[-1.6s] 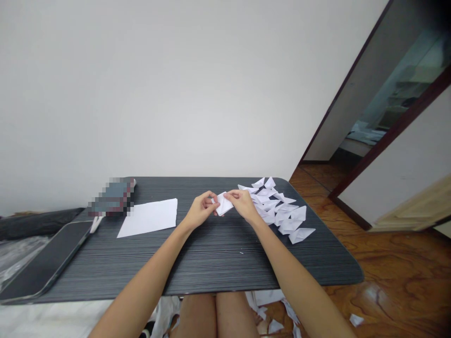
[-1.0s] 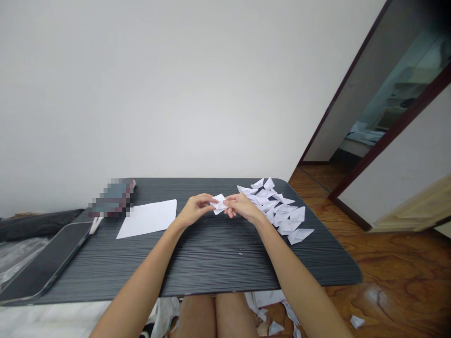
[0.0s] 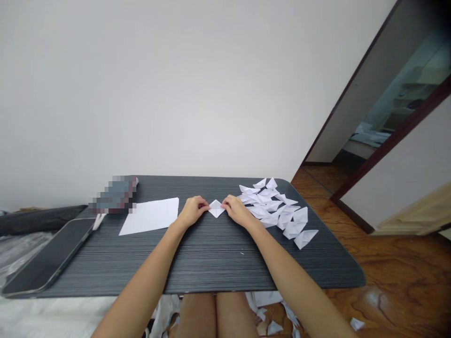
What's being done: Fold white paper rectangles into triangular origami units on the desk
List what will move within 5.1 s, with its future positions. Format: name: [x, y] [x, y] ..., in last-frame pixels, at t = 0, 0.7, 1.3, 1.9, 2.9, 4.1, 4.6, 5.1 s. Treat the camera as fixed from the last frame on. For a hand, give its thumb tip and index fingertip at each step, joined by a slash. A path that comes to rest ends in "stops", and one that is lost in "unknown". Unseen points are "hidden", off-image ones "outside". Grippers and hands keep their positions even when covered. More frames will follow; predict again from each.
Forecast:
left hand: [210, 207]/[210, 208] [208, 206]/[206, 208] [210, 204]/[210, 208] [211, 202]/[216, 197] [215, 203]/[215, 210] [213, 207]/[212, 209] [219, 213]/[217, 213] [216, 210]/[220, 205]

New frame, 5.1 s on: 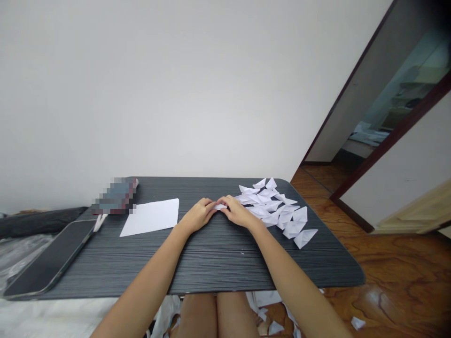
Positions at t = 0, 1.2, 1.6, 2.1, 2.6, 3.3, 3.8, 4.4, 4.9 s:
left hand: [216, 211]/[220, 205] [214, 194]/[220, 202] [218, 202]/[220, 195] [213, 198]/[216, 194] [213, 198]/[217, 202] [217, 202]/[220, 199] [217, 203]/[219, 199] [220, 203]/[223, 210] [220, 203]/[223, 209]
right hand: [222, 209]/[217, 205] [224, 199]/[219, 196] [225, 195]/[221, 194] [226, 198]/[221, 194] [226, 202]/[223, 202] [227, 196]/[222, 196] [227, 197]/[222, 197] [224, 202]/[219, 203] [222, 205]/[221, 204]

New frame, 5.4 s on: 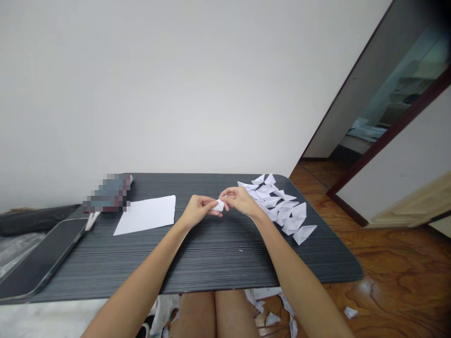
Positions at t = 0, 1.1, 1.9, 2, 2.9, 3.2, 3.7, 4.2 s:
white folded paper boat: [219, 206] [215, 191] [213, 193] [215, 195] [212, 194] [214, 194] [218, 201] [216, 206]
left hand: [220, 203]/[223, 205] [215, 200]/[215, 188] [210, 198]/[212, 187] [211, 197]/[213, 186] [213, 193]/[215, 190] [218, 200]/[219, 197] [218, 198]/[220, 211] [215, 198]/[207, 212]
right hand: [220, 198]/[220, 199] [214, 195]/[210, 186] [218, 195]/[211, 186] [219, 196]/[212, 185] [217, 198]/[210, 187] [216, 198]/[215, 198] [217, 196]/[215, 201] [214, 197]/[212, 201]

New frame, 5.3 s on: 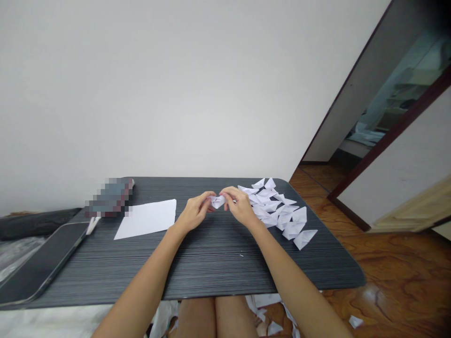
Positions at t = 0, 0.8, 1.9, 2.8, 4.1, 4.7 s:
white folded paper boat: [218, 201] [216, 207] [216, 200] [215, 204] [230, 199] [240, 220]
left hand: [212, 201]/[217, 198] [216, 212]/[220, 206] [213, 201]/[210, 190] [207, 194]/[213, 192] [199, 199]/[201, 192] [164, 227]/[170, 221]
right hand: [225, 193]/[220, 197] [224, 208]/[222, 212] [222, 201]/[224, 197] [224, 200]/[220, 204] [238, 200]/[231, 195] [242, 192]/[238, 193]

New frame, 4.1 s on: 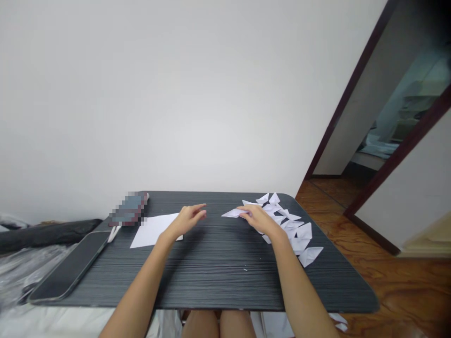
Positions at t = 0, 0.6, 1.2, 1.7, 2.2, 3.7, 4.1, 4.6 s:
white folded paper boat: [235, 213] [244, 234] stops
white rectangular paper sheet: [154, 230] [162, 228] [206, 204] [225, 206] [219, 228] [229, 224] stops
left hand: [206, 213]/[208, 206] [174, 238]/[180, 232] [193, 184]/[196, 188] [215, 203]/[216, 208] [219, 220]/[225, 220] [224, 211]/[226, 218] [223, 212]/[223, 220] [223, 213]/[221, 222]
right hand: [242, 214]/[235, 209] [245, 207]/[242, 208] [229, 220]/[228, 226] [235, 204]/[232, 203] [230, 216]/[223, 214] [231, 210]/[232, 210] stops

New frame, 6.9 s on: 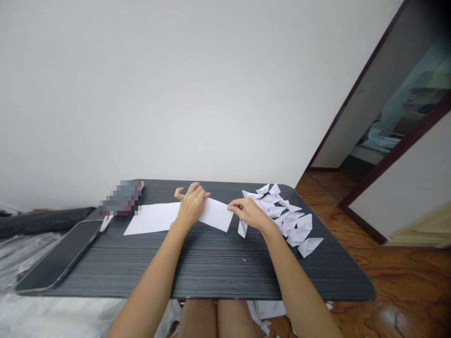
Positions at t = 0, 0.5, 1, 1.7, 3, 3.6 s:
white rectangular paper sheet: [214, 213] [224, 206] [226, 196] [226, 202] stops
left hand: [206, 193]/[205, 197] [218, 200]/[220, 201] [215, 195]/[217, 193] [216, 193]/[221, 199] [223, 204]/[224, 207] [219, 198]/[220, 202]
right hand: [230, 207]/[228, 213] [230, 195]/[229, 194] [230, 196]/[226, 192] [237, 199]/[227, 199] [230, 198]/[227, 196] [231, 196]/[227, 195]

